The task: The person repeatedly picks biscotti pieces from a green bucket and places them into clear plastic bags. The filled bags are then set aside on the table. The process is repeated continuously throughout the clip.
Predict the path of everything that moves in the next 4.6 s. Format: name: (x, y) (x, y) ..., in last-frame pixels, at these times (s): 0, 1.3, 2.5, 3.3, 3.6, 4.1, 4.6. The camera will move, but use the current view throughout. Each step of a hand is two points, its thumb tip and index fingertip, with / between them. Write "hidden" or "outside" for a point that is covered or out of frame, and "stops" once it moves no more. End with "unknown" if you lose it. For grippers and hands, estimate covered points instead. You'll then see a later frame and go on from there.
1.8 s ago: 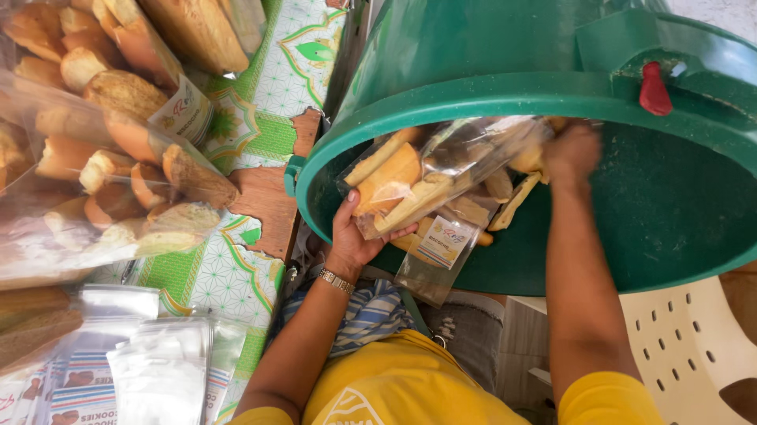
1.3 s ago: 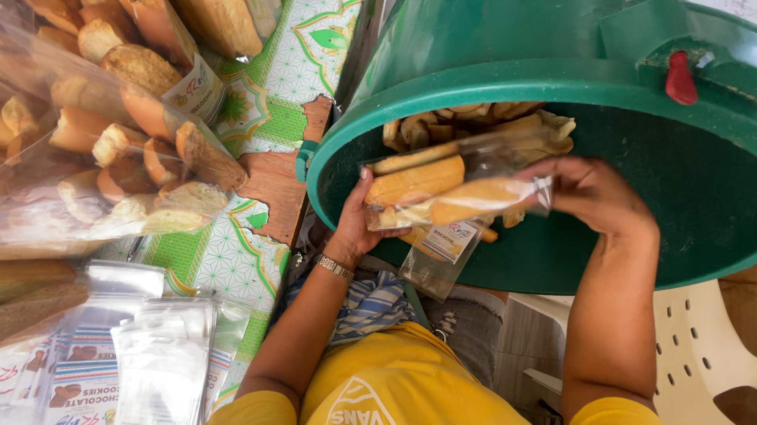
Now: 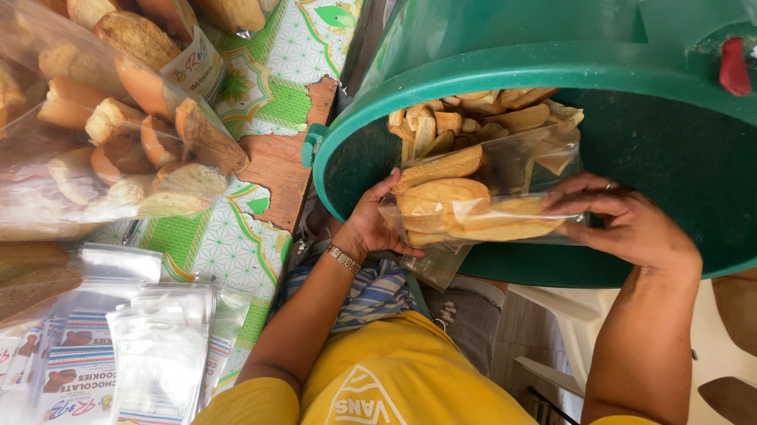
clear plastic bag of biscotti: (473, 192) (480, 223) (460, 200) (460, 203) (459, 182) (459, 177) (444, 163)
golden biscotti piece: (509, 220) (466, 220) hidden hidden hidden hidden hidden
left hand: (395, 168)/(425, 187) (401, 172)/(434, 188) (363, 169)/(407, 171) (370, 168)/(411, 174) (367, 166)/(410, 170) (371, 164)/(413, 167) (351, 161)/(391, 153)
right hand: (557, 239)/(542, 218) (515, 237)/(512, 216) (539, 215)/(493, 163) (472, 202)/(427, 179) (475, 222)/(427, 204) (488, 205)/(465, 191) (544, 77)/(551, 72)

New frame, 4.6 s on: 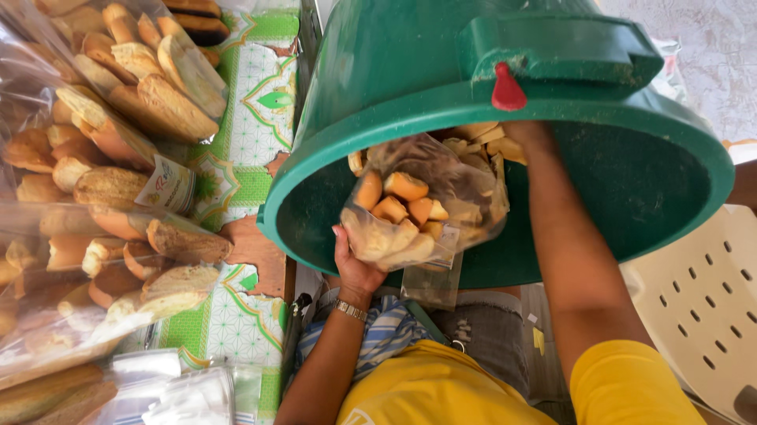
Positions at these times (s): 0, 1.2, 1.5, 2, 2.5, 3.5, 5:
clear plastic bag of biscotti: (420, 203) (433, 230) (445, 247) (461, 258) (462, 261) (445, 232) (439, 235)
long golden biscotti piece: hidden (482, 218) (464, 245) (464, 246) (465, 247) hidden hidden
long pale biscotti slice: hidden hidden hidden hidden hidden (578, 176) (529, 238)
left hand: (332, 229)/(369, 208) (335, 227)/(361, 205) (348, 230)/(366, 205) (362, 226)/(395, 225) (364, 229)/(392, 226) (349, 218)/(387, 216) (336, 229)/(364, 204)
right hand: (494, 92)/(501, 84) (537, 215)/(526, 190) (531, 261)/(505, 228) (474, 283)/(474, 247) (479, 281)/(473, 242) (612, 177)/(614, 150) (586, 241)/(586, 227)

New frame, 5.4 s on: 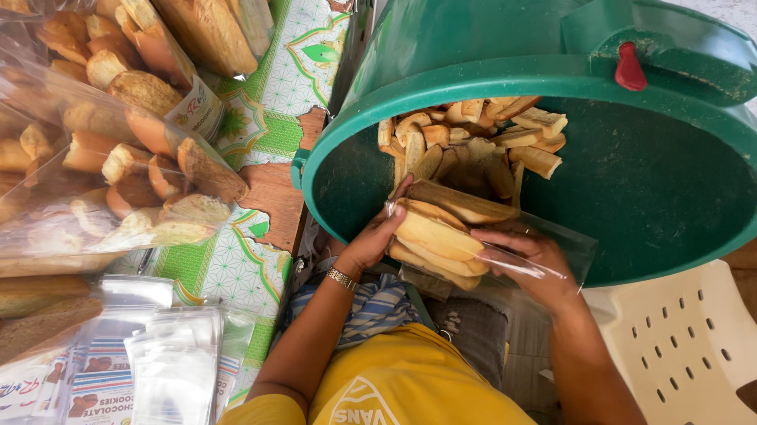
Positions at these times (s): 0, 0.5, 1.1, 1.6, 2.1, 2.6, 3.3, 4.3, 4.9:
clear plastic bag of biscotti: (479, 242) (484, 243) (502, 253) (494, 248) (493, 239) (489, 228) (495, 231) (504, 244) (488, 243)
long golden biscotti piece: hidden hidden hidden hidden hidden (537, 242) (525, 247) (474, 241) (452, 225)
long pale biscotti slice: (440, 235) (427, 232) (450, 221) (453, 209) (442, 208) (439, 201) (455, 205) hidden hidden
left hand: (397, 203)/(410, 183) (383, 200)/(432, 206) (402, 196)/(437, 204) (400, 190)/(436, 202) (398, 188)/(435, 201) (389, 182)/(436, 197) (408, 202)/(439, 212) (421, 201)/(444, 209) (400, 195)/(440, 218)
right hand: (488, 255)/(481, 235) (491, 275)/(467, 237) (497, 268)/(489, 242) (547, 261)/(531, 246) (502, 263)/(494, 235) (573, 256)/(562, 222) (576, 259)/(560, 234) (532, 262)/(529, 235) (532, 282)/(525, 262)

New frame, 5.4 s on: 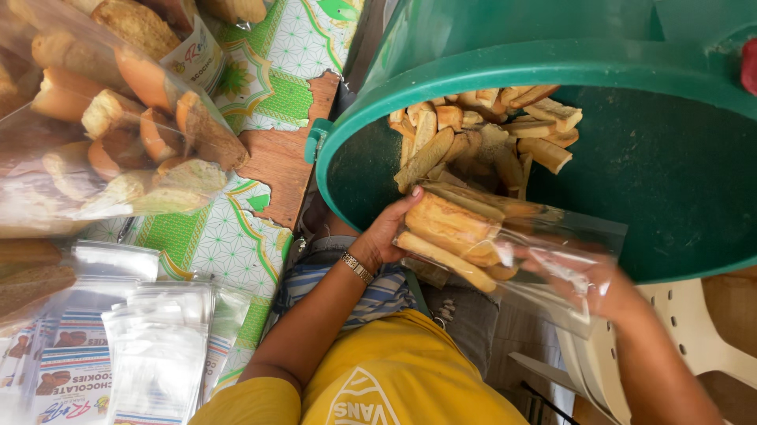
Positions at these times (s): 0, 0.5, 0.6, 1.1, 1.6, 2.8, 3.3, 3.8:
clear plastic bag of biscotti: (497, 242) (489, 217) (482, 219) (494, 237) (481, 211) (482, 221) (493, 217) (98, 267)
left hand: (415, 186)/(444, 204) (405, 188)/(445, 200) (403, 190)/(438, 198) (399, 185)/(434, 195) (395, 185)/(428, 190) (398, 199)/(430, 184) (423, 308)/(415, 182) (121, 350)/(28, 270)
right hand: (544, 278)/(513, 256) (526, 233)/(508, 214) (532, 234)/(501, 218) (487, 251)/(476, 217) (525, 228)/(508, 193) (459, 275)/(539, 198) (446, 289)/(514, 221) (444, 286)/(488, 186)

